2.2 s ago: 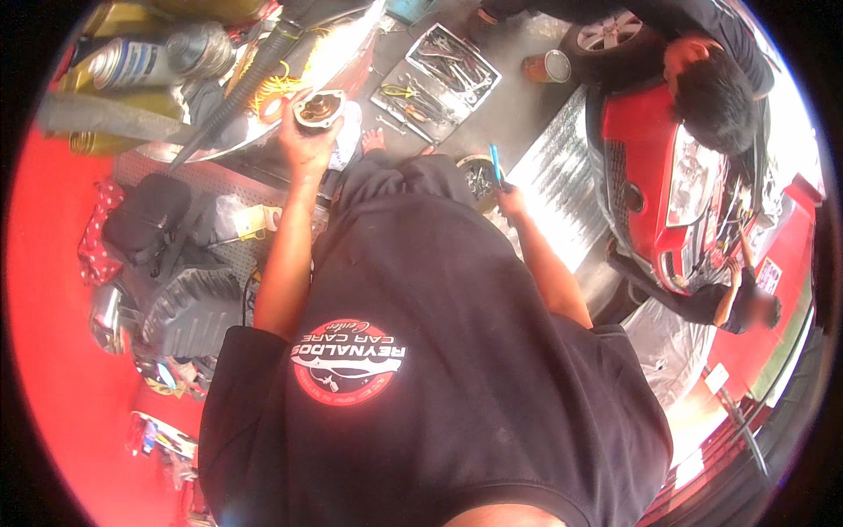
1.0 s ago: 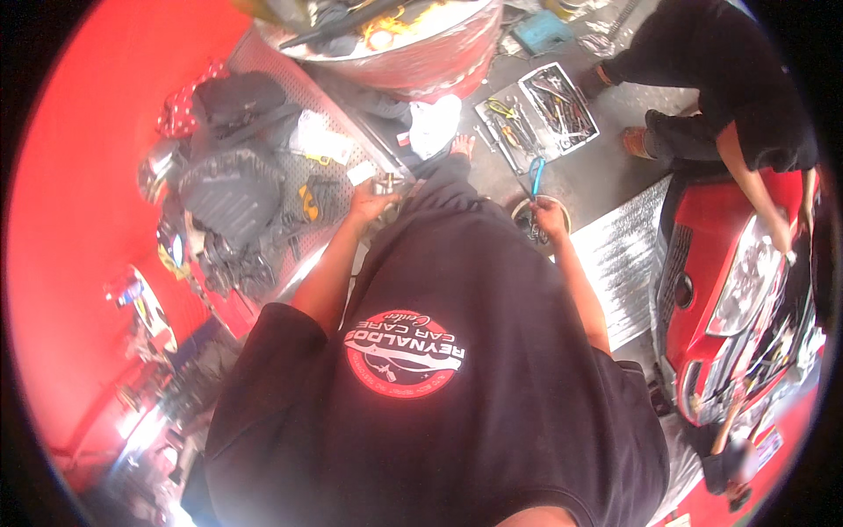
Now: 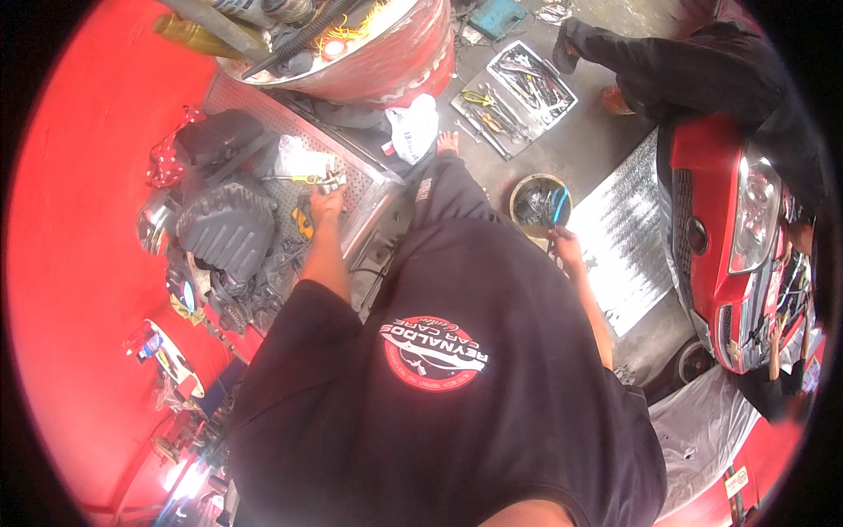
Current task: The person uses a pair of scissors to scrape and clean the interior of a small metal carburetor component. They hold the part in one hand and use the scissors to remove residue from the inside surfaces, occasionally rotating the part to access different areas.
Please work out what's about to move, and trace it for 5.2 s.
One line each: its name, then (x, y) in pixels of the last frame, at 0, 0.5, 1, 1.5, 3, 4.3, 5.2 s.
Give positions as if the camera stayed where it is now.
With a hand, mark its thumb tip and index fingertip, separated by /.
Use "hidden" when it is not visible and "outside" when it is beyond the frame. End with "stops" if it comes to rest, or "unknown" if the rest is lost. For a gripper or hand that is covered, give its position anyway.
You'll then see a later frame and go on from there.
small metal carburetor housing: (329, 180) (367, 166) (449, 131) (462, 129) (380, 55) (382, 76) (384, 75)
blue-handled scissors: (555, 224) (528, 225) (530, 207) (500, 185) (397, 102) (420, 107) (419, 126)
left hand: (345, 189)/(315, 188) (378, 179)/(370, 164) (458, 142)/(450, 128) (469, 143)/(467, 129) (381, 62)/(380, 35) (386, 71)/(386, 48) (386, 70)/(384, 50)
right hand: (546, 233)/(545, 231) (520, 235)/(519, 238) (526, 210)/(521, 212) (497, 182)/(495, 183) (391, 106)/(400, 102) (410, 121)/(420, 109) (409, 137)/(419, 124)

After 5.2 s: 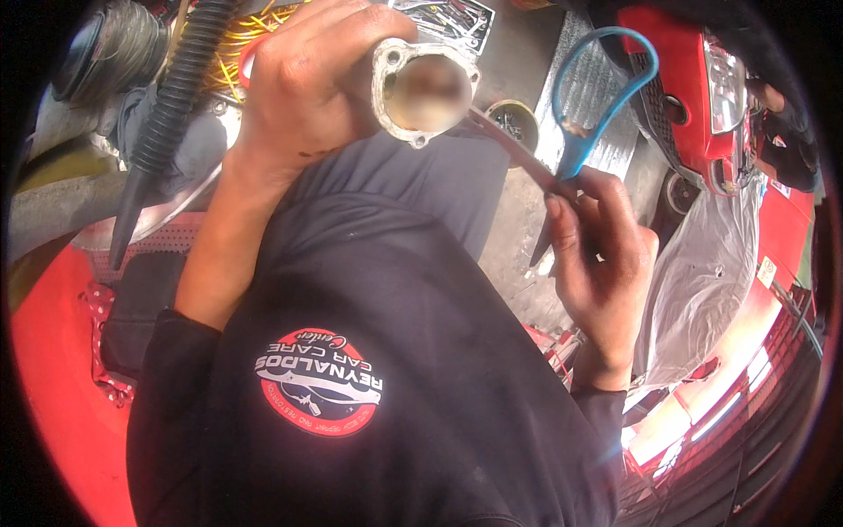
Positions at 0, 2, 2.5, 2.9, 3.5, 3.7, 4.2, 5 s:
small metal carburetor housing: (421, 90) (421, 111) (421, 111) (417, 112) (421, 112) (423, 111) (418, 115) (416, 109)
blue-handled scissors: (561, 182) (519, 188) (511, 194) (500, 201) (511, 194) (517, 183) (518, 173) (501, 183)
left hand: (412, 77)/(405, 38) (410, 97)/(435, 50) (408, 95)/(429, 51) (411, 99)/(424, 53) (399, 96)/(414, 57) (404, 97)/(427, 56) (403, 101)/(443, 55) (403, 98)/(435, 54)
right hand: (549, 206)/(561, 179) (492, 187)/(507, 168) (486, 190)/(499, 188) (471, 202)/(478, 191) (484, 192)/(499, 185) (488, 188)/(511, 186) (489, 182)/(513, 191) (464, 187)/(474, 205)

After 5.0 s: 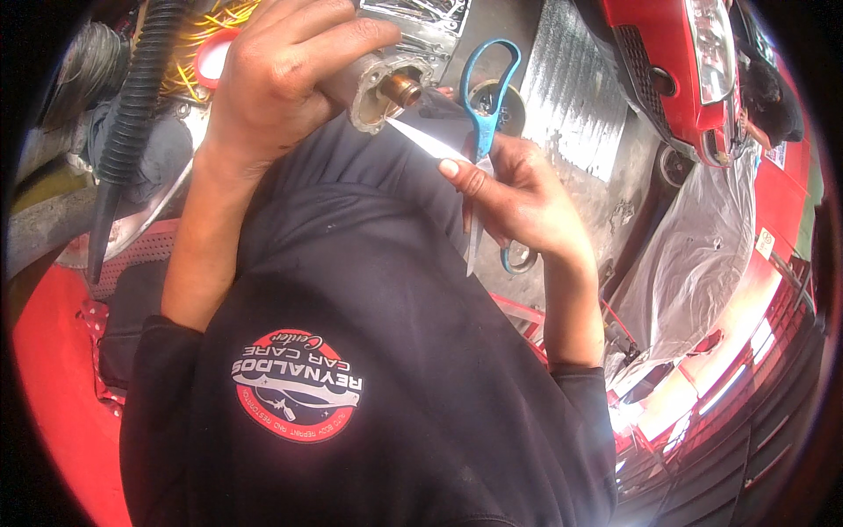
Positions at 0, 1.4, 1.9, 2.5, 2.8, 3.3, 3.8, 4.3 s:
small metal carburetor housing: (382, 87) (383, 84) (381, 82) (384, 81) (384, 82) (378, 76) (378, 73) (376, 67)
blue-handled scissors: (481, 158) (469, 172) (462, 179) (460, 184) (459, 188) (449, 179) (471, 165) (472, 174)
left hand: (368, 78)/(397, 28) (368, 79)/(388, 27) (371, 74)/(382, 28) (370, 75)/(383, 29) (372, 73)/(382, 30) (373, 67)/(379, 26) (366, 57)/(373, 19) (375, 53)/(375, 16)
right hand: (440, 165)/(454, 184) (430, 176)/(439, 171) (424, 182)/(432, 179) (424, 181)/(433, 179) (423, 185)/(433, 186) (408, 176)/(418, 198) (433, 168)/(442, 168) (437, 176)/(455, 181)

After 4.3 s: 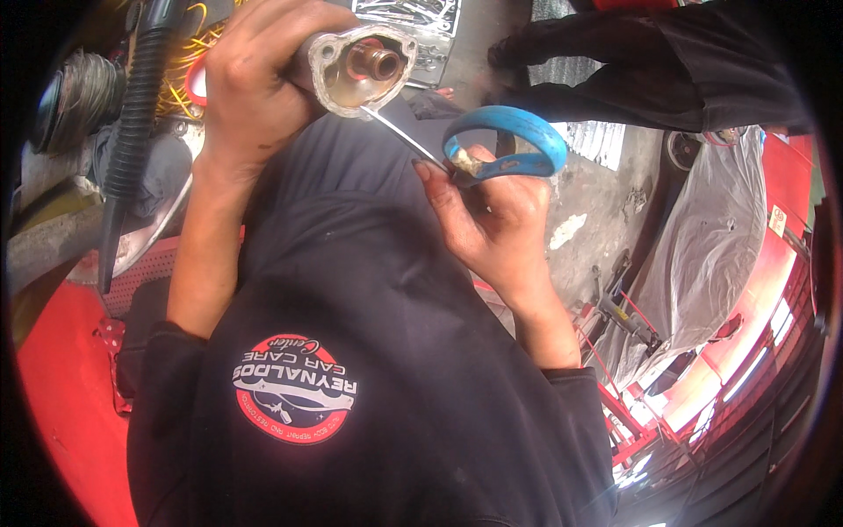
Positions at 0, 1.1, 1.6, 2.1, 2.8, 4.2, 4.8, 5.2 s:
blue-handled scissors: (464, 166) (462, 163) (448, 169) (450, 172) (450, 173) (445, 175) (443, 174) (437, 177)
left hand: (355, 57)/(349, 21) (359, 72)/(358, 29) (357, 67)/(356, 23) (361, 69)/(364, 27) (364, 74)/(370, 30) (359, 76)/(362, 34) (358, 83)/(367, 37) (353, 80)/(360, 32)
right hand: (429, 171)/(448, 174) (422, 159)/(435, 174) (412, 171)/(423, 178) (410, 167)/(419, 187) (405, 166)/(424, 201) (405, 169)/(413, 194) (404, 168)/(421, 208) (396, 170)/(407, 197)

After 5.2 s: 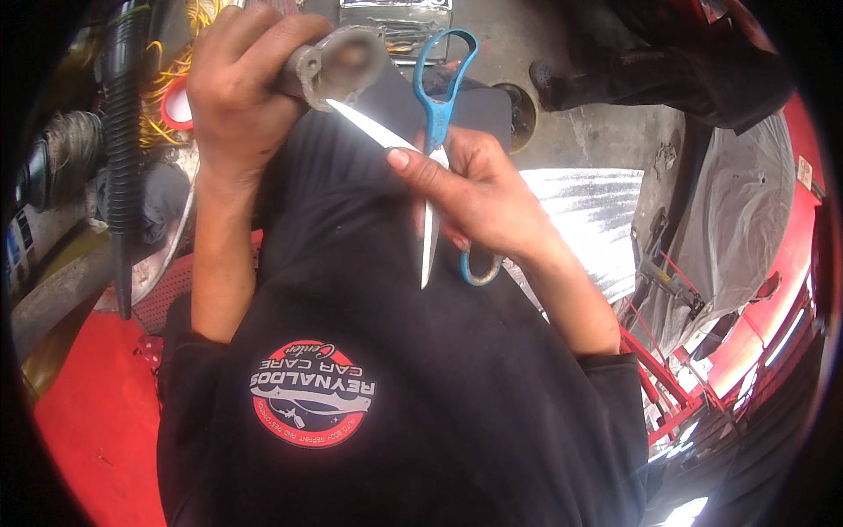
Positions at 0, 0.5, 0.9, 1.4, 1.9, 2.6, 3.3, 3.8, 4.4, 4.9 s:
small metal carburetor housing: (337, 67) (338, 65) (337, 63) (322, 61) (330, 65) (322, 58) (329, 56) (324, 58) stops
blue-handled scissors: (436, 155) (424, 162) (424, 159) (407, 160) (424, 158) (393, 165) (417, 163) (440, 161) (427, 164) (413, 165)
left hand: (331, 71)/(322, 22) (326, 63)/(323, 20) (325, 57)/(323, 24) (314, 54)/(317, 21) (317, 61)/(312, 20) (313, 47)/(307, 15) (315, 48)/(317, 11) stops
right hand: (390, 155)/(409, 181) (381, 156)/(393, 188) (381, 152)/(392, 186) (366, 155)/(381, 189) (380, 154)/(393, 184) (353, 151)/(360, 195) (375, 148)/(376, 185) (403, 157)/(424, 189) (386, 156)/(409, 203) (370, 154)/(378, 190)

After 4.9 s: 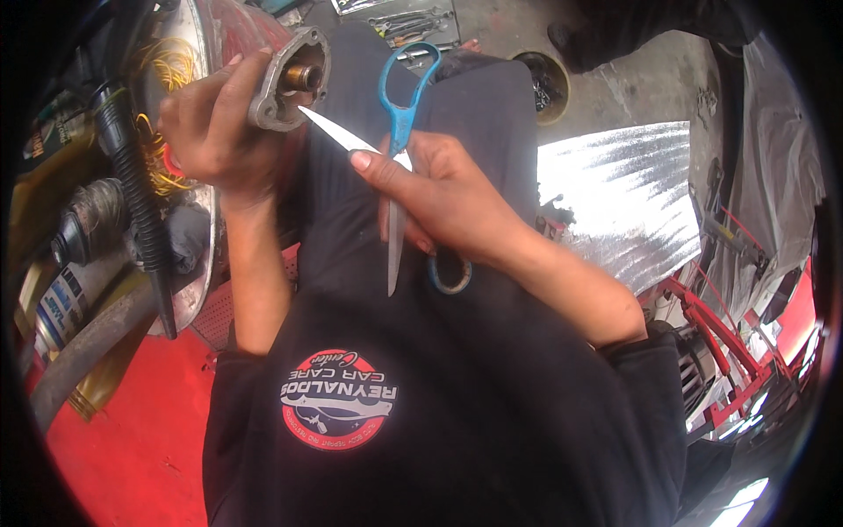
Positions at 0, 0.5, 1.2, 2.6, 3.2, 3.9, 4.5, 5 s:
small metal carburetor housing: (288, 79) (267, 58) (265, 61) (369, 42) (420, 34) (414, 34) (395, 36) (384, 52)
blue-handled scissors: (399, 158) (372, 159) (366, 157) (478, 126) (524, 118) (501, 106) (513, 96) (503, 91)
left hand: (287, 76)/(262, 51) (275, 52)/(243, 35) (268, 56)/(238, 39) (329, 45)/(356, 9) (386, 24)/(418, 4) (382, 25)/(412, 6) (358, 32)/(387, 6) (372, 55)/(368, 24)
right hand: (350, 159)/(373, 189) (328, 155)/(351, 185) (322, 158)/(338, 176) (446, 122)/(456, 132) (505, 116)/(513, 124) (489, 108)/(502, 107) (494, 101)/(507, 96) (488, 92)/(504, 96)

